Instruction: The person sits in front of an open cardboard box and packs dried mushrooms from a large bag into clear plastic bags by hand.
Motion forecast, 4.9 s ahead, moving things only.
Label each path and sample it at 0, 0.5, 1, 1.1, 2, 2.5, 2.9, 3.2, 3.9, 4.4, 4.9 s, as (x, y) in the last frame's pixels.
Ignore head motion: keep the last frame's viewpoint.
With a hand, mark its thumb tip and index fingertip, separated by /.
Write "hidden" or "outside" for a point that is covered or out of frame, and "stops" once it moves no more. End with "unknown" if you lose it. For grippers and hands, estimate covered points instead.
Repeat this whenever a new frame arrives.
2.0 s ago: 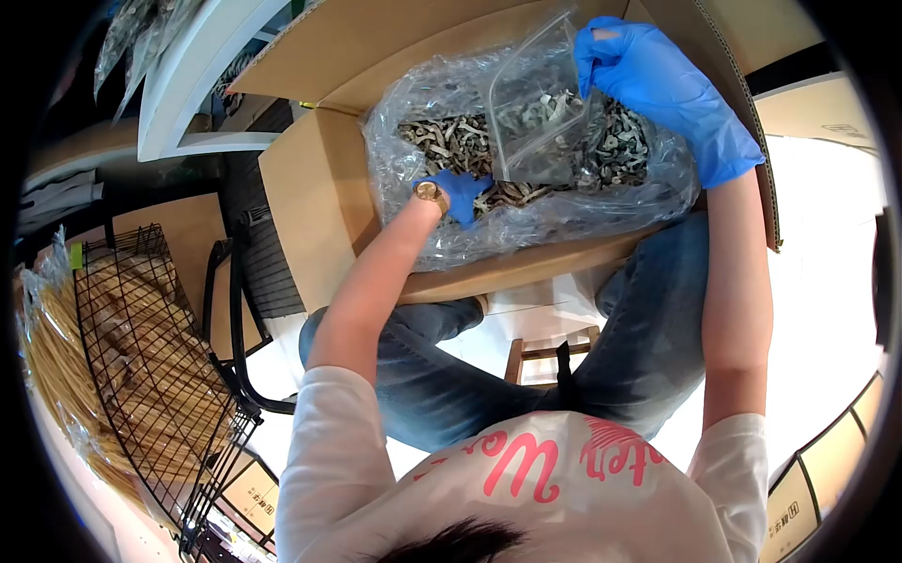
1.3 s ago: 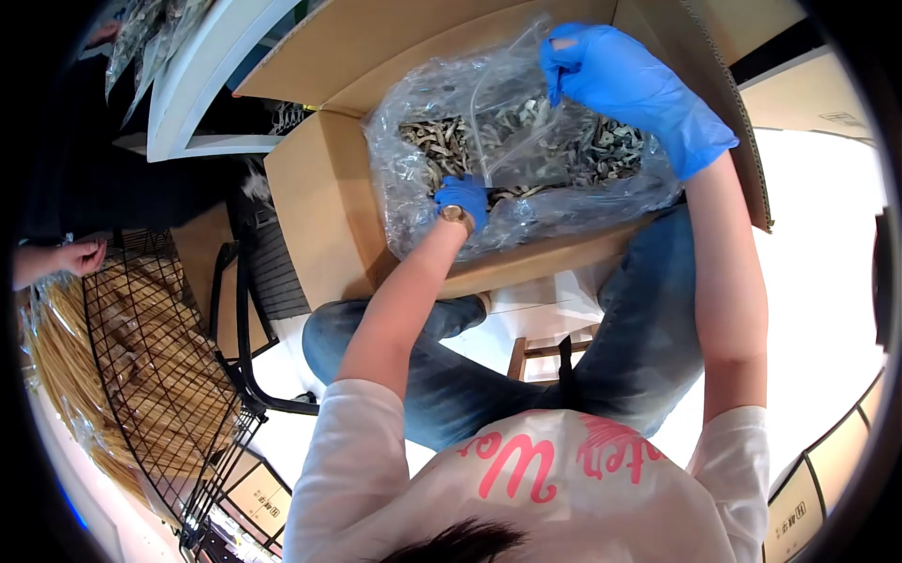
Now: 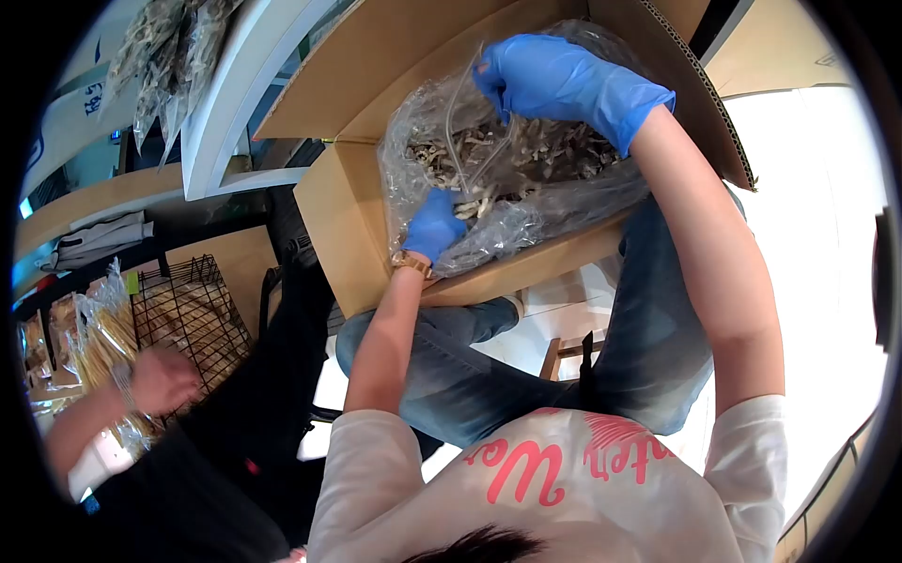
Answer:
clear plastic zip bag: (493, 144) (483, 155) (493, 165) (496, 165) (499, 162) (485, 139) (493, 123) (499, 101) (474, 115) (473, 120) (472, 126)
handful of dried mushrooms: (468, 207) (381, 158) (459, 123) (463, 120) hidden hidden hidden hidden hidden hidden hidden
left hand: (461, 219)/(455, 194) (395, 183)/(385, 154) (481, 151)/(474, 121) (487, 144)/(482, 117) (495, 168)/(478, 148) (426, 134)/(452, 142) (465, 175)/(456, 151) (546, 177)/(536, 144) (551, 181)/(542, 153) (525, 175)/(519, 155) (484, 170)/(485, 148)
right hand: (506, 91)/(508, 97) (500, 104)/(507, 116) (500, 122)/(498, 124) (501, 121)/(501, 124) (502, 137)/(494, 138) (513, 94)/(509, 92) (533, 78)/(534, 68) (545, 60)/(552, 52) (520, 99)/(521, 94) (498, 100)/(493, 91) (483, 109)/(475, 92)

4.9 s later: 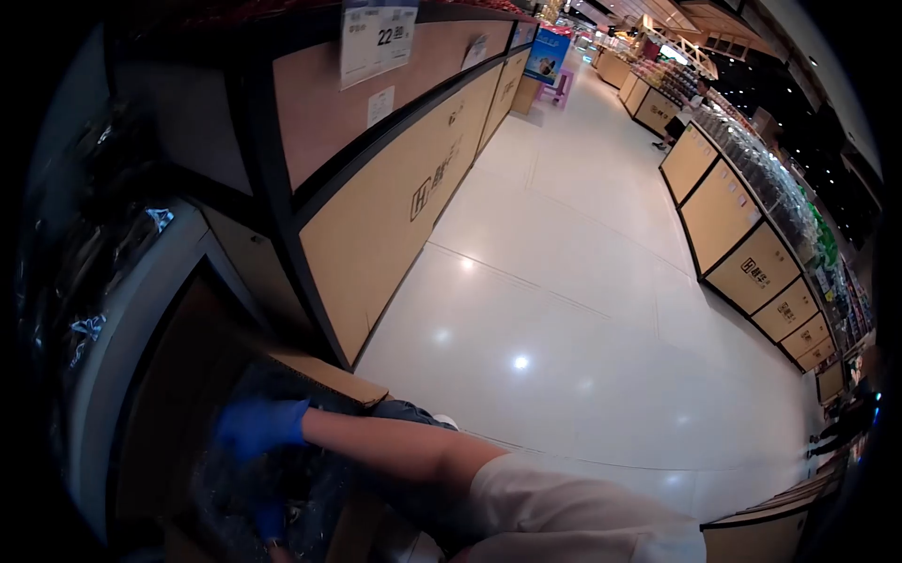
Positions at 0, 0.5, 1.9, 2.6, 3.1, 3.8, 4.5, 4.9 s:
clear plastic zip bag: (240, 469) (241, 473) (264, 500) (247, 490) (235, 465) (202, 434) (210, 431) (212, 438)
handful of dried mushrooms: hidden (237, 512) (255, 499) hidden hidden hidden hidden hidden
left hand: (275, 490)/(265, 475) (238, 508)/(232, 500) (257, 491)/(250, 480) (232, 500)/(234, 485) (210, 499)/(206, 489) (320, 450)/(283, 430) (319, 458)/(298, 446) (327, 457)/(302, 443)
right hand: (237, 457)/(228, 448) (248, 452)/(246, 448) (253, 486)/(252, 484) (247, 462)/(244, 459) (233, 430)/(228, 431) (211, 402)/(204, 403) (214, 392)/(207, 395) (215, 405)/(207, 406)

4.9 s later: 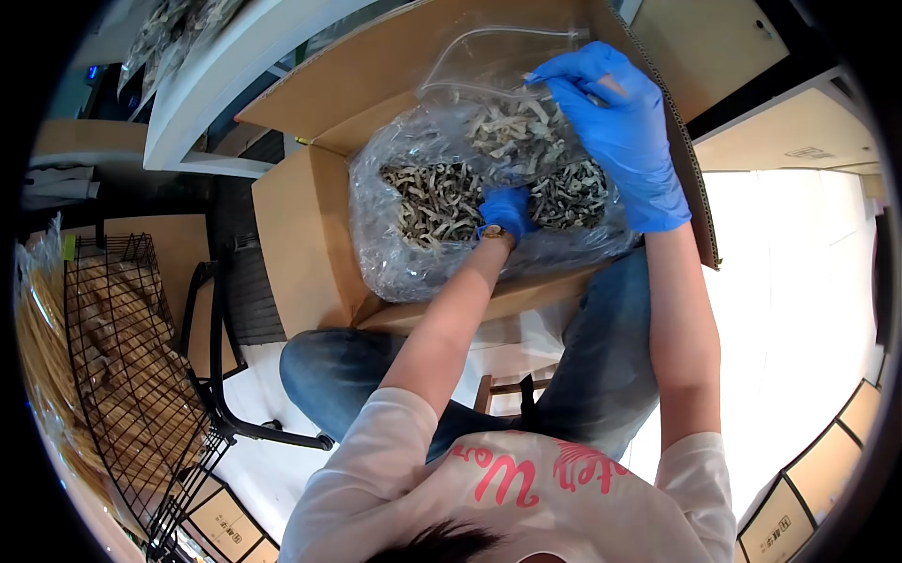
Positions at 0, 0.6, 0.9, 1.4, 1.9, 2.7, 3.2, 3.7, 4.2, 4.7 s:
clear plastic zip bag: (507, 110) (500, 78) (512, 79) (481, 91) (467, 163) (464, 175) (474, 160) (488, 175) (479, 149) (447, 167)
handful of dried mushrooms: hidden hidden hidden (433, 216) (372, 173) (391, 132) (470, 140) (475, 166) hidden hidden
left hand: (534, 226)/(523, 192) (509, 202)/(511, 184) (497, 211)/(491, 197) (438, 225)/(426, 203) (383, 205)/(365, 172) (390, 168)/(381, 125) (475, 207)/(489, 169) (456, 183)/(499, 146) (357, 146)/(369, 110) (396, 185)/(337, 115)
right hand: (558, 84)/(546, 74) (544, 83)/(540, 79) (554, 84)/(548, 75) (547, 89)/(543, 80) (495, 176)/(489, 173) (483, 189)/(481, 185) (488, 206)/(487, 201) (523, 176)/(517, 170) (528, 154)/(522, 152) (503, 181)/(498, 174)

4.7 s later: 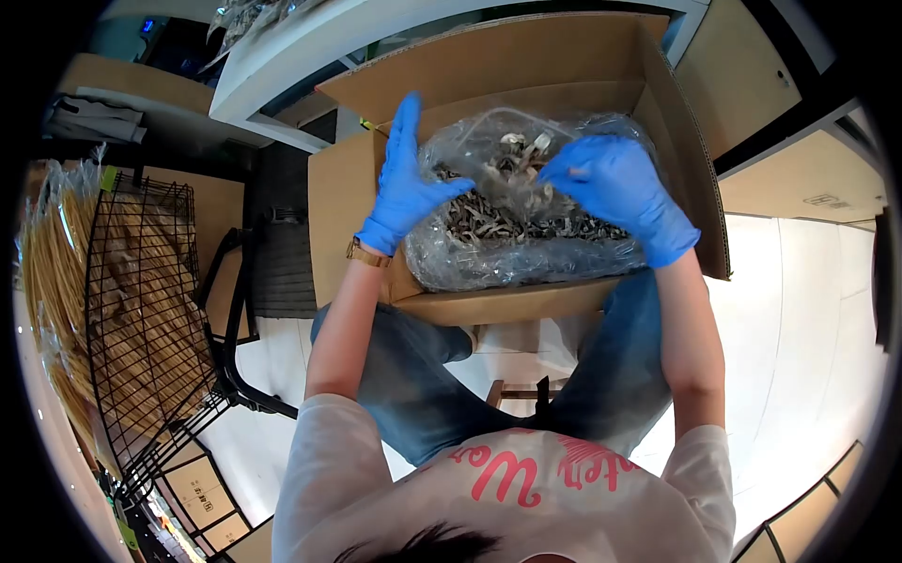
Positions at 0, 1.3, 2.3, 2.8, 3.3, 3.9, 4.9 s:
clear plastic zip bag: (516, 162) (549, 158) (559, 163) (541, 169) (537, 170) (559, 198) (513, 182)
handful of dried mushrooms: hidden hidden (482, 191) (416, 138) (507, 99) (531, 173) hidden
left hand: (468, 171)/(428, 100) (515, 232)/(507, 198) (472, 204)/(475, 180) (428, 140)/(417, 131) (528, 117)/(507, 95) (516, 192)/(535, 172) (464, 165)/(469, 145)
right hand: (561, 181)/(557, 175) (577, 162)/(573, 156) (577, 163)/(577, 158) (557, 183)/(554, 178) (547, 194)/(551, 194) (581, 180)/(574, 168) (580, 185)/(567, 178)

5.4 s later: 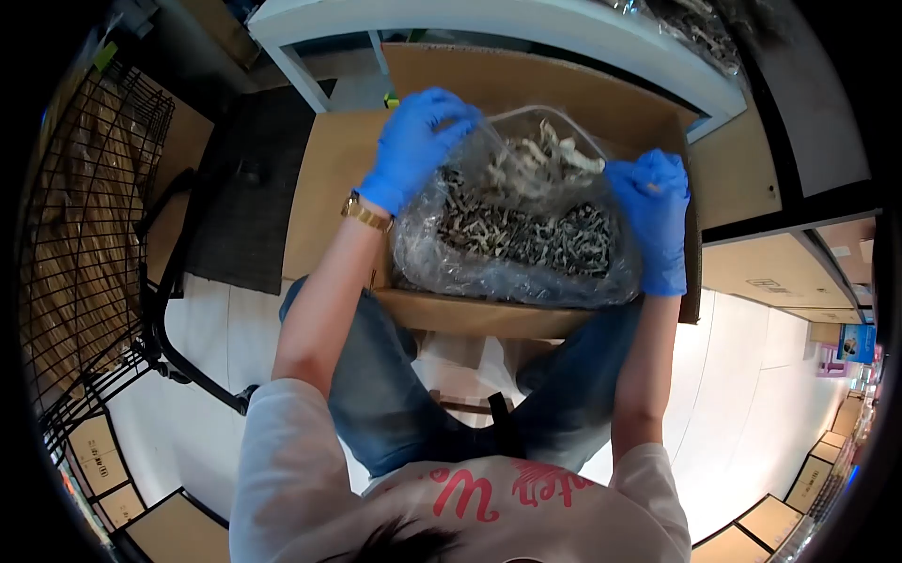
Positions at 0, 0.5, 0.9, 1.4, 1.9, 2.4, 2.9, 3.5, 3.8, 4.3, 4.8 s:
clear plastic zip bag: (538, 162) (526, 174) (542, 176) (527, 196) (532, 208) (533, 212) (542, 214) (539, 228) (542, 224) (541, 223) (537, 231)
left hand: (465, 129)/(470, 120) (459, 127)/(459, 124) (467, 131)/(466, 127) (500, 199)/(520, 126) (507, 197)/(510, 188) (506, 193)/(514, 186) (516, 187)/(525, 175) (526, 210)/(522, 205) (523, 203)/(522, 195) (524, 204)/(521, 199) (531, 215)/(525, 207)
right hand: (610, 177)/(610, 174) (604, 182)/(605, 175) (614, 181)/(616, 175) (569, 198)/(571, 188) (572, 201)/(570, 193) (568, 208)/(568, 200) (583, 202)/(582, 195) (553, 216)/(556, 210) (565, 209)/(568, 205) (568, 209)/(569, 204) (547, 215)/(554, 211)

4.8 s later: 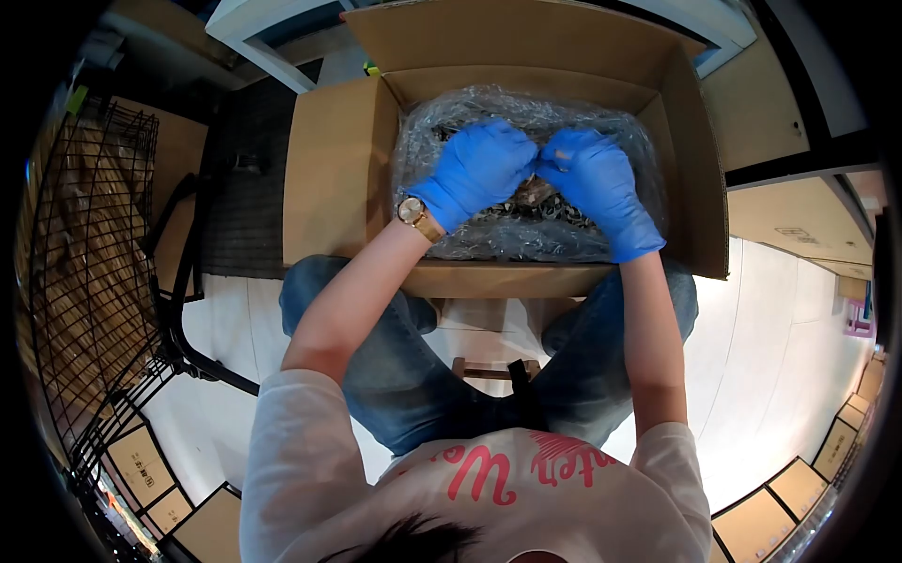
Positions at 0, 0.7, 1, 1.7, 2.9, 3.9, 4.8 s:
clear plastic zip bag: (536, 183) (535, 183) (538, 176) (529, 172) (518, 161) (516, 169) (566, 142)
left hand: (527, 165)/(520, 157) (522, 166)/(517, 158) (519, 162)/(512, 154) (514, 151)/(513, 144) (459, 125)/(461, 119) (497, 145)/(494, 144) (444, 99)/(450, 92)
right hand: (545, 163)/(552, 158) (556, 165)/(558, 158) (562, 160)/(564, 157) (548, 164)/(552, 155) (576, 134)/(572, 127) (535, 158)/(539, 157) (636, 125)/(631, 114)

